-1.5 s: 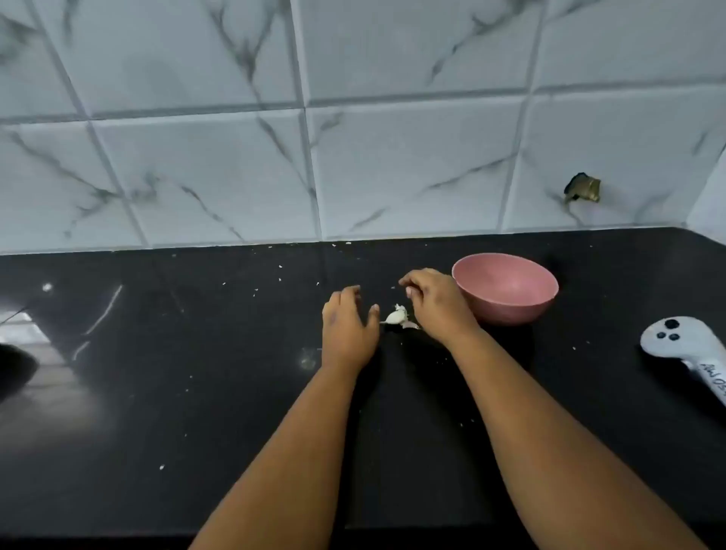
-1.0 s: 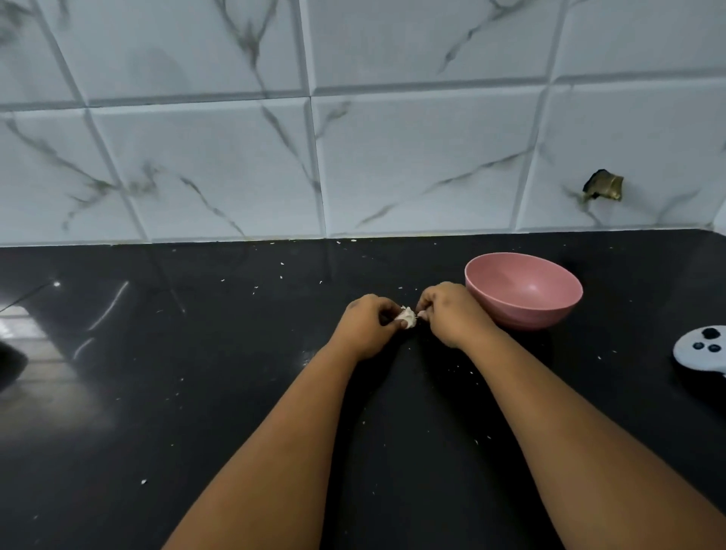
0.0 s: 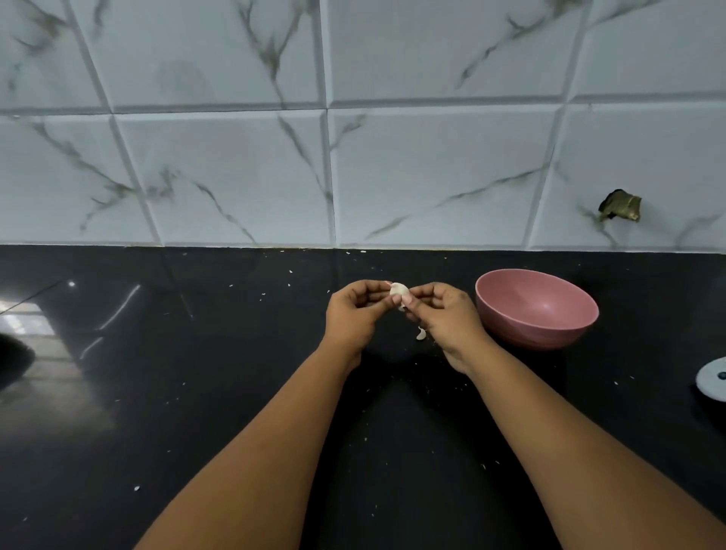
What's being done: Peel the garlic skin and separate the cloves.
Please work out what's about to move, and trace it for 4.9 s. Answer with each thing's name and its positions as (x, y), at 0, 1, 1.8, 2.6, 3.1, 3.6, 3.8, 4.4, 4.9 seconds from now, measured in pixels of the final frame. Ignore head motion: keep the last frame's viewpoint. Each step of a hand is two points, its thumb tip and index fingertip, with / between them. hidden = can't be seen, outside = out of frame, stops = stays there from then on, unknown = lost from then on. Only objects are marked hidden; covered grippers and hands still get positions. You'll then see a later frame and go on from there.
long-stemmed garlic clove: hidden hidden (392, 286) (389, 313) (387, 330) stops
left hand: (399, 299)/(393, 288) (398, 295)/(399, 290) (397, 294)/(394, 292) (387, 303)/(390, 309) (401, 291)/(403, 288) (400, 291)/(403, 291) (400, 293)/(404, 291) (411, 295)/(410, 286) (404, 286)/(405, 283)
right hand: (403, 297)/(406, 294) (401, 292)/(402, 282) (408, 290)/(408, 283) (413, 289)/(404, 281) (402, 288)/(402, 280) (402, 289)/(400, 280) (403, 288)/(403, 279) (407, 286)/(406, 279) (409, 279)/(406, 275)

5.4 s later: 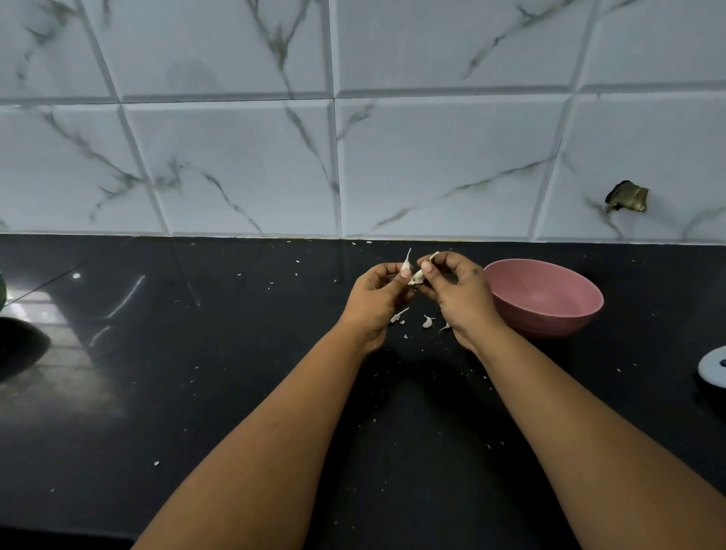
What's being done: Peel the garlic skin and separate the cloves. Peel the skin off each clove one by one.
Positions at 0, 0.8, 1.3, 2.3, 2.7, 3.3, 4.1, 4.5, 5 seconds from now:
white garlic bulb: (406, 270) (397, 281) (396, 285) (410, 285) (413, 287) (380, 283) hidden hidden hidden
small pinkish garlic clove: (428, 322) (428, 322) (428, 322) (428, 322) (428, 322) (428, 322) (414, 329) (435, 353) (435, 353)
plump garlic clove: (419, 276) (423, 292) (441, 311) stops
curved white garlic clove: hidden hidden hidden hidden hidden (430, 271) (436, 295) (433, 315) (433, 315)
left hand: (409, 273)/(414, 272) (394, 277)/(401, 279) (400, 281)/(390, 283) (418, 289)/(412, 289) (411, 292)/(413, 292) (378, 279)/(382, 294) (410, 338)/(397, 306) (404, 337)/(398, 319) (389, 313)/(389, 310)
right hand: (423, 264)/(422, 263) (420, 285)/(430, 288) (470, 243)/(461, 245) (421, 279)/(415, 278) (418, 285)/(415, 282) (429, 264)/(426, 284) (438, 289)/(429, 288) (451, 292)/(428, 283) (439, 303)/(420, 292)

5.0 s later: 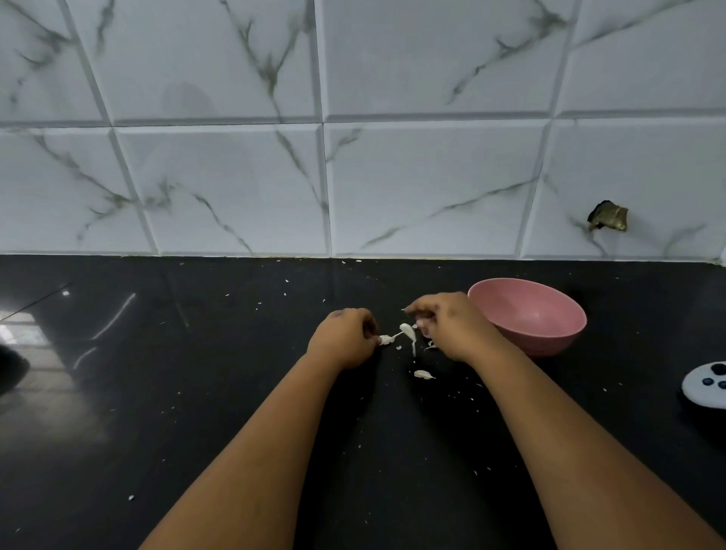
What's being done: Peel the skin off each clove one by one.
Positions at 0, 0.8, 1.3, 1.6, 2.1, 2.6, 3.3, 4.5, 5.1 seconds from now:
plump garlic clove: (427, 332) (427, 332) (427, 332) (427, 332) hidden hidden hidden (400, 312) (395, 313)
left hand: (376, 334)/(377, 330) (380, 327)/(374, 316) (407, 315)/(406, 304) (398, 311)/(397, 311) (356, 290)/(362, 301) (362, 283)/(347, 310) (374, 308)/(380, 299) (394, 306)/(394, 310) (385, 310)/(388, 314)
right hand: (426, 323)/(407, 313) (433, 318)/(424, 321) (402, 301)/(410, 302) (399, 302)/(398, 301) (393, 310)/(394, 307) (383, 321)/(383, 324) (392, 319)/(386, 312) (399, 313)/(400, 309) (394, 314)/(394, 312)

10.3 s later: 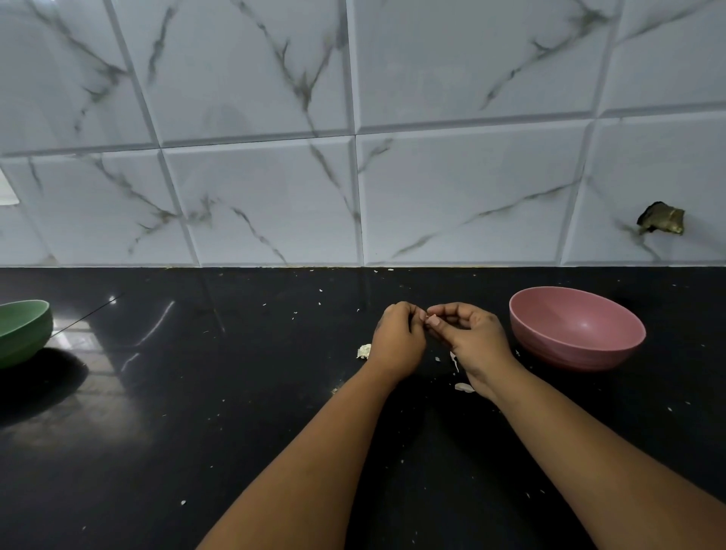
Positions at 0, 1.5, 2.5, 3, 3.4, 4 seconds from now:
left hand: (418, 316)/(426, 323) (423, 321)/(406, 321) (409, 318)/(412, 324) (420, 321)/(417, 325) (412, 321)/(416, 325) (413, 315)/(412, 317)

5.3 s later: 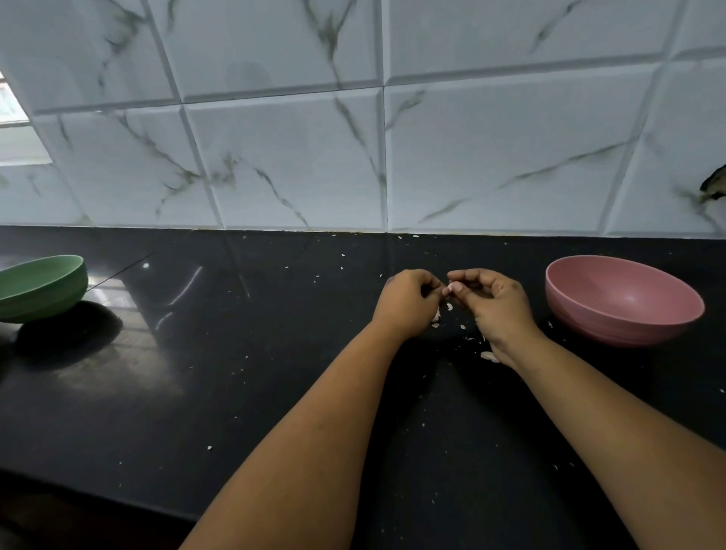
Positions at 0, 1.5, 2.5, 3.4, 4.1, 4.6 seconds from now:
left hand: (444, 284)/(441, 296) (418, 295)/(413, 291) (438, 276)/(438, 281) (432, 280)/(438, 284) (447, 279)/(445, 283) (444, 281)/(447, 288)

